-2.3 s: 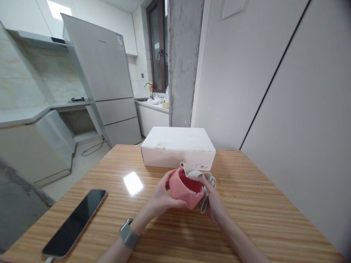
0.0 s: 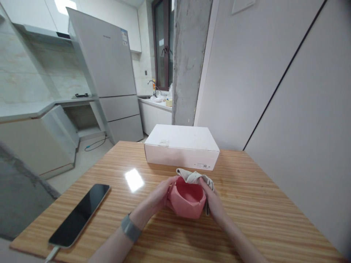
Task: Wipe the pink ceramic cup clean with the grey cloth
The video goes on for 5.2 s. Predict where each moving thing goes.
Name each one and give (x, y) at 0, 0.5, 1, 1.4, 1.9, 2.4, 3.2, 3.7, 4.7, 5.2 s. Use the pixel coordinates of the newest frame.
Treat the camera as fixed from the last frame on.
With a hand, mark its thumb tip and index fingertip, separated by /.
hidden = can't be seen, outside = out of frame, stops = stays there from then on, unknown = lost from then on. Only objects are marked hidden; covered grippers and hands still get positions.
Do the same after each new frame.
pink ceramic cup: (188, 198) (190, 189) (186, 188) (191, 197) (190, 188) (190, 186) (189, 186) (189, 196) (188, 192) (191, 195)
left hand: (179, 177)/(185, 186) (176, 174)/(180, 181) (177, 175)/(182, 178) (179, 178)/(189, 187) (182, 182)/(186, 181) (182, 182)/(187, 180) (180, 180)/(186, 179) (179, 177)/(192, 187) (178, 179)/(187, 179) (179, 179)/(189, 184)

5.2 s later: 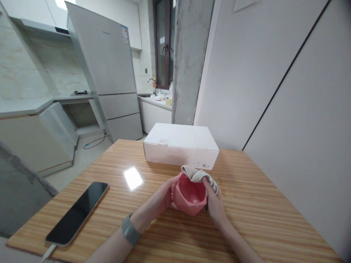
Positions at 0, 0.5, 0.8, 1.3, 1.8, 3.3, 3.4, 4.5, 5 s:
pink ceramic cup: (190, 194) (186, 184) (190, 196) (189, 190) (184, 181) (190, 190) (195, 202) (189, 192) (186, 187)
left hand: (179, 178)/(188, 183) (181, 182)/(184, 177) (180, 180)/(189, 184) (179, 177)/(187, 179) (176, 177)/(181, 175) (179, 179)/(187, 184) (180, 181)/(192, 192) (183, 183)/(182, 174) (183, 182)/(178, 176)

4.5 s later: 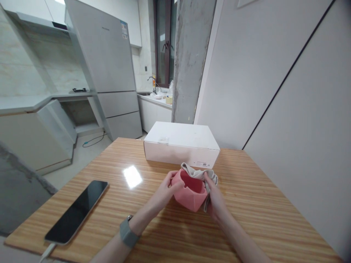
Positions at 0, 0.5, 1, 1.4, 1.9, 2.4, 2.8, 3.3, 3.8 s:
pink ceramic cup: (190, 191) (187, 186) (182, 183) (195, 181) (189, 183) (196, 187) (193, 193) (188, 188) (192, 192)
grey cloth: (202, 178) (205, 179) (200, 181) (208, 187) (208, 176) (213, 176) (206, 177) (205, 180) (206, 177)
right hand: (203, 171)/(194, 174) (204, 173)/(193, 170) (196, 186)/(195, 179) (212, 170)/(201, 168) (207, 179)/(202, 172) (214, 172)/(203, 171) (207, 175)/(199, 175) (204, 184)/(199, 176) (207, 176)/(200, 175)

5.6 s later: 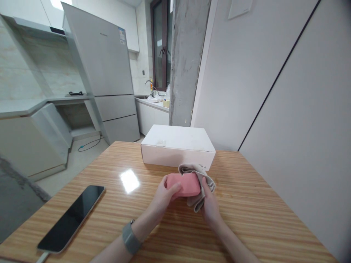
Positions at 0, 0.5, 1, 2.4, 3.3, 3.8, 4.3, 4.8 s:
pink ceramic cup: (184, 185) (187, 185) (184, 185) (191, 181) (186, 185) (190, 186) (186, 189) (187, 196)
left hand: (180, 182)/(176, 175) (175, 179)/(178, 172) (177, 179)/(180, 176) (175, 178)/(180, 173) (178, 179)/(177, 171) (180, 181)/(184, 175) (178, 178)/(182, 177) (184, 184)/(188, 179)

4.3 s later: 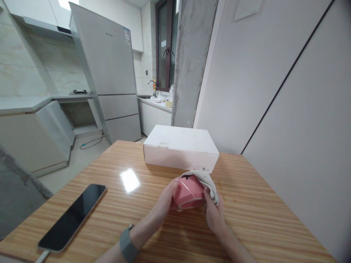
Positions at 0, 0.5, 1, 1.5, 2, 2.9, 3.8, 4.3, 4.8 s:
pink ceramic cup: (189, 192) (190, 200) (190, 201) (180, 187) (180, 185) (182, 182) stops
grey cloth: (205, 182) (206, 187) (206, 180) (199, 189) (198, 191) (199, 192) (204, 192) stops
left hand: (181, 180)/(185, 180) (187, 186)/(191, 181) (175, 178)/(194, 190) (168, 172)/(191, 190) (173, 177)/(179, 173) (182, 181)/(172, 169) unknown
right hand: (204, 184)/(199, 177) (206, 177)/(196, 176) (209, 184)/(199, 177) (199, 182)/(189, 181) (200, 181)/(190, 179) (205, 177)/(193, 177) (206, 177)/(198, 175) (205, 179)/(195, 178) (208, 177)/(196, 176)

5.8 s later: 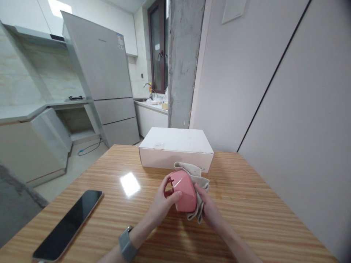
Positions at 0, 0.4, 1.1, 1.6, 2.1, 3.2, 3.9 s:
pink ceramic cup: (182, 191) (180, 189) (177, 189) (178, 185) (175, 185) (241, 195) (240, 199)
grey cloth: (197, 186) (196, 188) (193, 187) (194, 189) (201, 212) hidden outside
left hand: (181, 190)/(176, 175) (178, 186)/(174, 175) (171, 179)/(177, 183) (184, 195)/(169, 171) (173, 181)/(169, 176) (259, 205)/(236, 176) (202, 215)/(203, 210)
right hand: (193, 182)/(183, 183) (192, 185)/(183, 185) (191, 189)/(181, 187) (193, 186)/(183, 184) (202, 206)/(196, 198) unknown

